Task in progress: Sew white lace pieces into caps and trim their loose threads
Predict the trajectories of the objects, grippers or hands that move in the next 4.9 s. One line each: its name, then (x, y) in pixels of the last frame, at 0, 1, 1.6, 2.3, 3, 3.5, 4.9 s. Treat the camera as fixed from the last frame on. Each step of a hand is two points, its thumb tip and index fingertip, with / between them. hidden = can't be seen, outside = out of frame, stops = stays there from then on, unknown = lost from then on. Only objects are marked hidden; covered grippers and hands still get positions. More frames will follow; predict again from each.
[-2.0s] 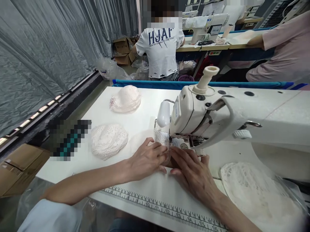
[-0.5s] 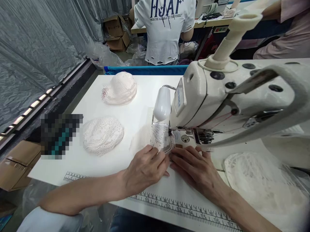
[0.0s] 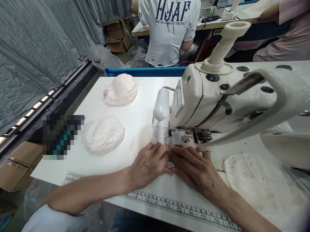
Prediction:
white lace cap piece: (157, 135) (156, 128) (155, 128) (155, 148) outside outside (147, 146)
left hand: (177, 175)/(167, 155) (173, 155)/(171, 140) (172, 158)/(165, 155) (149, 159)/(155, 153) outside outside unknown
right hand: (175, 164)/(170, 157) (172, 157)/(173, 140) (173, 162)/(173, 148) (172, 170)/(170, 153) outside outside (173, 156)/(163, 151)

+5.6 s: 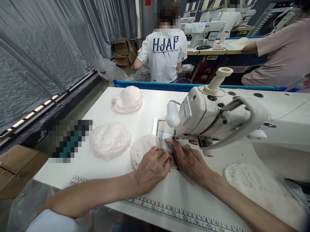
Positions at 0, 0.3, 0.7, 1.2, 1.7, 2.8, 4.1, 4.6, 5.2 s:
white lace cap piece: (145, 148) (145, 150) (144, 145) (144, 144) (145, 143) (153, 131) (152, 133) (172, 192) (224, 179)
white lace and mesh cap piece: (259, 191) (259, 191) (259, 191) (259, 191) (259, 191) (259, 191) (259, 191) (259, 187) (209, 182)
left hand: (168, 160)/(168, 162) (169, 163)/(168, 160) (168, 154)/(169, 149) (168, 154)/(169, 150) (168, 152)/(171, 149) (171, 152)/(174, 151) (163, 151)/(173, 147) outside (192, 182)/(201, 192)
right hand: (178, 151)/(169, 141) (180, 151)/(170, 140) (186, 165)/(176, 161) (188, 166)/(177, 163) (186, 167)/(175, 162) (187, 165)/(177, 160) unknown

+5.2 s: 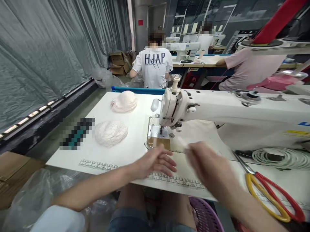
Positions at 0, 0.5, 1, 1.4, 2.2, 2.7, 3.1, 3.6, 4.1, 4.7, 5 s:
white lace cap piece: (189, 143) (220, 162) (238, 164) (230, 165) stops
white lace and mesh cap piece: (188, 158) (167, 159) (163, 159) (164, 157) (161, 158) (160, 160) (160, 170) (166, 157) (160, 156) (164, 153) (163, 155)
left hand: (171, 148)/(178, 157) (165, 151)/(157, 141) (152, 145)/(157, 142) (161, 148)/(165, 140) (163, 145)/(159, 137) (162, 148)/(158, 148) (164, 167)/(160, 162) (163, 147)/(157, 146) (160, 136)/(159, 140) (157, 132)/(159, 134) (159, 138)/(162, 139)
right hand: (193, 154)/(190, 155) (184, 154)/(180, 148) (193, 147)/(191, 139) (168, 144)/(166, 145) (169, 143)/(169, 142) (164, 145)/(162, 144) (164, 157)/(169, 164) (172, 142)/(169, 141) (165, 147)/(163, 141) (167, 135)/(167, 140) (167, 136)/(166, 136)

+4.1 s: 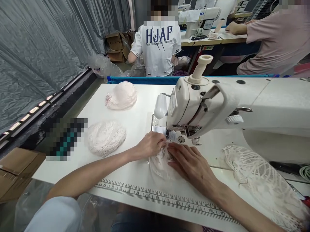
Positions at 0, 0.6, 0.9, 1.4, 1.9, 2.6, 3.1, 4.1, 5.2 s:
white lace and mesh cap piece: (165, 164) (169, 162) (168, 163) (168, 152) (171, 145) (171, 141) (171, 142) (170, 141) (164, 127)
left hand: (165, 142)/(164, 148) (161, 139)/(164, 141) (163, 146)/(168, 147) (165, 142)/(166, 139) (168, 151)/(166, 146) (172, 145)/(166, 145) (174, 157)/(168, 147) (166, 149)/(169, 152) (165, 139)/(170, 138)
right hand: (171, 159)/(169, 150) (174, 141)/(174, 147) (175, 142)/(172, 142) (172, 152)/(173, 141) (172, 164)/(171, 151) (181, 148)/(174, 143) (175, 155)/(173, 150) (180, 158)/(176, 160) (172, 153)/(172, 139)

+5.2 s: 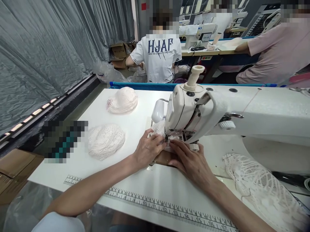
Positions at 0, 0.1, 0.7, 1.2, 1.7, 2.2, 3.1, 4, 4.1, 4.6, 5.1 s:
white lace and mesh cap piece: (162, 131) (162, 132) (161, 134) (161, 128) (144, 143) (139, 168) (136, 176) (138, 179) (137, 179) (139, 177) (139, 176)
left hand: (163, 144)/(168, 143) (163, 144)/(167, 144) (162, 150)/(166, 149) (158, 141)/(164, 140) (150, 161)/(154, 159) (134, 189)/(142, 193) (161, 161)/(162, 163) (163, 162)/(162, 162) (164, 163)/(159, 162) (163, 155)/(159, 152) (162, 153)/(161, 149)
right hand: (169, 159)/(170, 144) (170, 159)/(169, 144) (172, 161)/(170, 152) (175, 156)/(173, 147) (160, 180)/(162, 158) (158, 187)/(157, 169) (168, 175)/(165, 162) (164, 177)/(166, 162) (166, 172)/(166, 159) (171, 168)/(166, 164) (171, 168)/(168, 167)

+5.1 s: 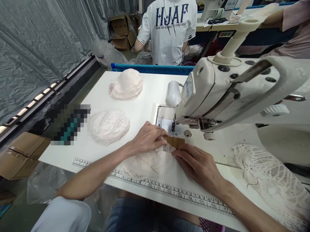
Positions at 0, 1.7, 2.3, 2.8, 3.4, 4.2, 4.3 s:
white lace and mesh cap piece: (145, 162) (153, 133) (151, 120) (151, 118) (152, 113) (163, 166) (164, 172)
right hand: (178, 155)/(174, 154) (178, 149)/(174, 144) (177, 149)/(175, 141) (179, 149)/(174, 141) (177, 149)/(174, 140) (158, 183)/(164, 182) (161, 200)/(169, 192)

